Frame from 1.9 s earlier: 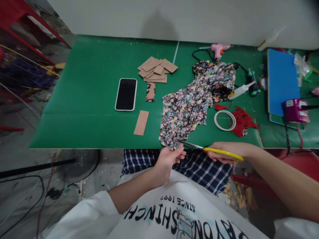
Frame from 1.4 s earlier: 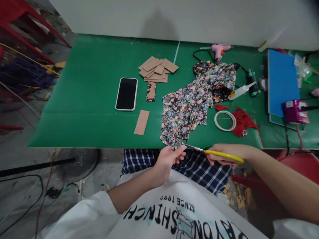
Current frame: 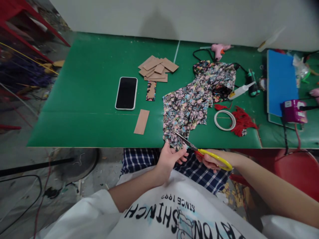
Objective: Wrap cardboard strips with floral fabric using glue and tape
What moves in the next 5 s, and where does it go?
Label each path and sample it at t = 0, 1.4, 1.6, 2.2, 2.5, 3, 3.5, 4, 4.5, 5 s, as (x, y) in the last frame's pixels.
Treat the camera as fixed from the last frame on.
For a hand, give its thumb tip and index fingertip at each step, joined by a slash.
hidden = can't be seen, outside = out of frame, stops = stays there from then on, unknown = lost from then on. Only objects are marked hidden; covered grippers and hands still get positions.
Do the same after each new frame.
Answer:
yellow and red scissors: (202, 152) (207, 158) (204, 158) (198, 134) (192, 119) (197, 110) (211, 135) (197, 134) (179, 124) (176, 125)
plain cardboard strip: (142, 122) (142, 122) (142, 122) (142, 122) (141, 125) (140, 129) (144, 136) (172, 128) (169, 128) (169, 126)
left hand: (187, 148)/(179, 143) (178, 153)/(168, 139) (172, 152)/(158, 133) (170, 131)/(175, 122) (165, 124)/(167, 112) (161, 113)/(166, 102) (138, 151)/(147, 146) (174, 146)/(183, 146) (156, 133)/(162, 128) (163, 136)/(168, 132)
right hand: (205, 157)/(203, 163) (217, 164)/(208, 171) (213, 165)/(205, 170) (190, 138)/(188, 136) (186, 122)/(191, 122) (191, 114)/(197, 112) (199, 138)/(197, 133) (179, 137)/(186, 136) (175, 130)/(177, 126) (177, 131)/(179, 127)

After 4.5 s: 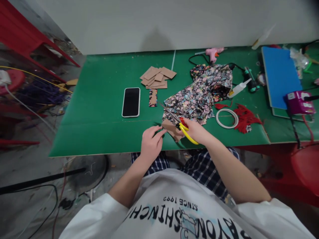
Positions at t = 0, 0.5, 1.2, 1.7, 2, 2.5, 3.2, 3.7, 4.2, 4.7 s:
yellow and red scissors: (182, 125) (179, 126) (186, 132) (210, 138) (206, 133) (199, 132) (195, 129) (194, 125) (194, 122) (194, 122)
large floral fabric: (200, 96) (200, 96) (200, 96) (197, 97) (196, 96) (193, 97) stops
plain cardboard strip: (172, 129) (172, 128) (155, 130) (146, 128) stops
left hand: (161, 135)/(166, 131) (168, 138)/(172, 134) (155, 129)/(143, 115) (177, 143)/(179, 135) (176, 141)/(177, 137) (174, 139)/(176, 137) (175, 141)/(177, 139) (174, 141)/(177, 139) (173, 142)/(176, 140) (173, 144)/(176, 143)
right hand: (179, 131)/(180, 127) (180, 133)/(182, 129) (181, 137)/(182, 136) (210, 145)/(216, 148) (204, 138)/(216, 142) (195, 136)/(203, 142) (189, 132)/(200, 140) (189, 129)/(202, 135) (191, 126)/(203, 132) (191, 127)/(205, 131)

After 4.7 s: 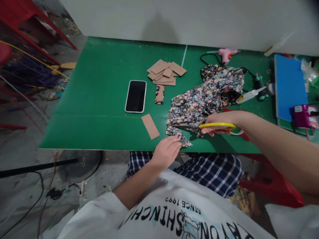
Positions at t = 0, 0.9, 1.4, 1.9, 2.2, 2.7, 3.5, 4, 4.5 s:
yellow and red scissors: (203, 126) (179, 110) (193, 117) (209, 143) (203, 134) (206, 133) (191, 128) (191, 129) (208, 132)
large floral fabric: (206, 98) (209, 98) (208, 97) (207, 99) (206, 98) (206, 99) (206, 96) (219, 84) (219, 84)
small floral fabric piece: hidden hidden hidden (168, 147) (167, 146) (166, 146) (166, 146) (159, 154) (155, 154)
left hand: (179, 147)/(182, 146) (166, 143)/(169, 144) (164, 147)/(169, 146) (162, 156)/(163, 156) (162, 156)/(163, 156) (159, 155)/(161, 155) (161, 157)/(162, 157) (154, 160)/(155, 163) (151, 161)/(151, 164)
right hand: (201, 131)/(213, 136) (170, 105)/(170, 114) (185, 126)/(184, 126) (210, 151)/(216, 152) (202, 140)/(207, 144) (209, 139)/(212, 137) (190, 131)/(200, 139) (191, 133)/(202, 135) (206, 141)/(205, 141)

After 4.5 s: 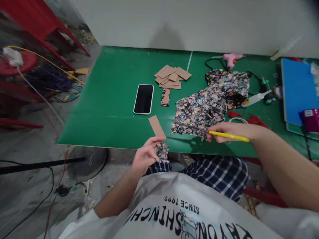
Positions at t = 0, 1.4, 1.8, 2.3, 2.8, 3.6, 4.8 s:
yellow and red scissors: (212, 133) (205, 100) stops
large floral fabric: (211, 102) (211, 102) (211, 102) (211, 102) (211, 102) (241, 81) (205, 74)
small floral fabric piece: (161, 152) (179, 110) (204, 110) (208, 118) stops
fabric-wrapped cardboard strip: (165, 97) (165, 97) (168, 97) (186, 111) (192, 114) stops
left hand: (157, 159)/(157, 161) (182, 102)/(180, 103) (175, 99)/(175, 91) (187, 124)/(190, 113) (173, 134)/(174, 123) (217, 94)/(221, 75) (199, 68)/(202, 69)
right hand: (211, 142)/(209, 142) (195, 103)/(195, 95) (199, 111)/(195, 110) (209, 108)/(205, 108) (215, 111)/(217, 114) (225, 81)/(218, 77) (232, 90)/(228, 85)

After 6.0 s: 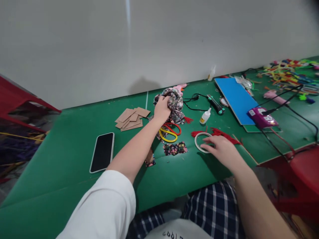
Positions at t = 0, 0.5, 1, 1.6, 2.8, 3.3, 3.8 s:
large floral fabric: (171, 106) (174, 113) stops
fabric-wrapped cardboard strip: (150, 159) (150, 159) (146, 158) (145, 155) (152, 161) (153, 162) (146, 163)
white tape roll: (204, 142) (201, 142) (176, 135) (197, 156) (174, 154) (174, 154) (165, 156)
left hand: (173, 108)/(173, 101) (149, 145)/(153, 138) (154, 165)/(152, 142) (155, 162)/(146, 138) (154, 169)/(160, 160) (156, 171)/(161, 159) (154, 165)/(159, 159)
right hand: (202, 145)/(203, 141) (208, 147)/(205, 146) (187, 122)/(184, 124) (194, 142)/(196, 149) (182, 140)/(180, 143) (181, 141)/(180, 144) (176, 147)/(173, 148)

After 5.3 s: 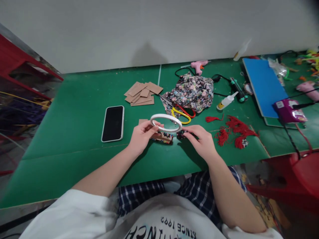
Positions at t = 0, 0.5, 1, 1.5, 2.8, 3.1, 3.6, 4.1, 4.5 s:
small floral fabric piece: (183, 135) (188, 130) stops
white tape roll: (166, 123) (176, 139) (173, 135) (168, 132) (167, 133) (168, 132) (168, 132) (170, 134) (171, 135)
left hand: (159, 125)/(159, 123) (167, 135)/(169, 132) (172, 147)/(171, 129) (173, 147)/(180, 136) (171, 147)/(179, 137) (171, 147)/(179, 137) (172, 147)/(180, 137) stops
right hand: (185, 135)/(180, 131) (184, 145)/(182, 135) (183, 140)/(186, 136) (176, 145)/(181, 144) (182, 143)/(183, 146) (182, 143)/(184, 145) (182, 143)/(183, 145) (179, 142)/(186, 140) (187, 137)/(187, 132)

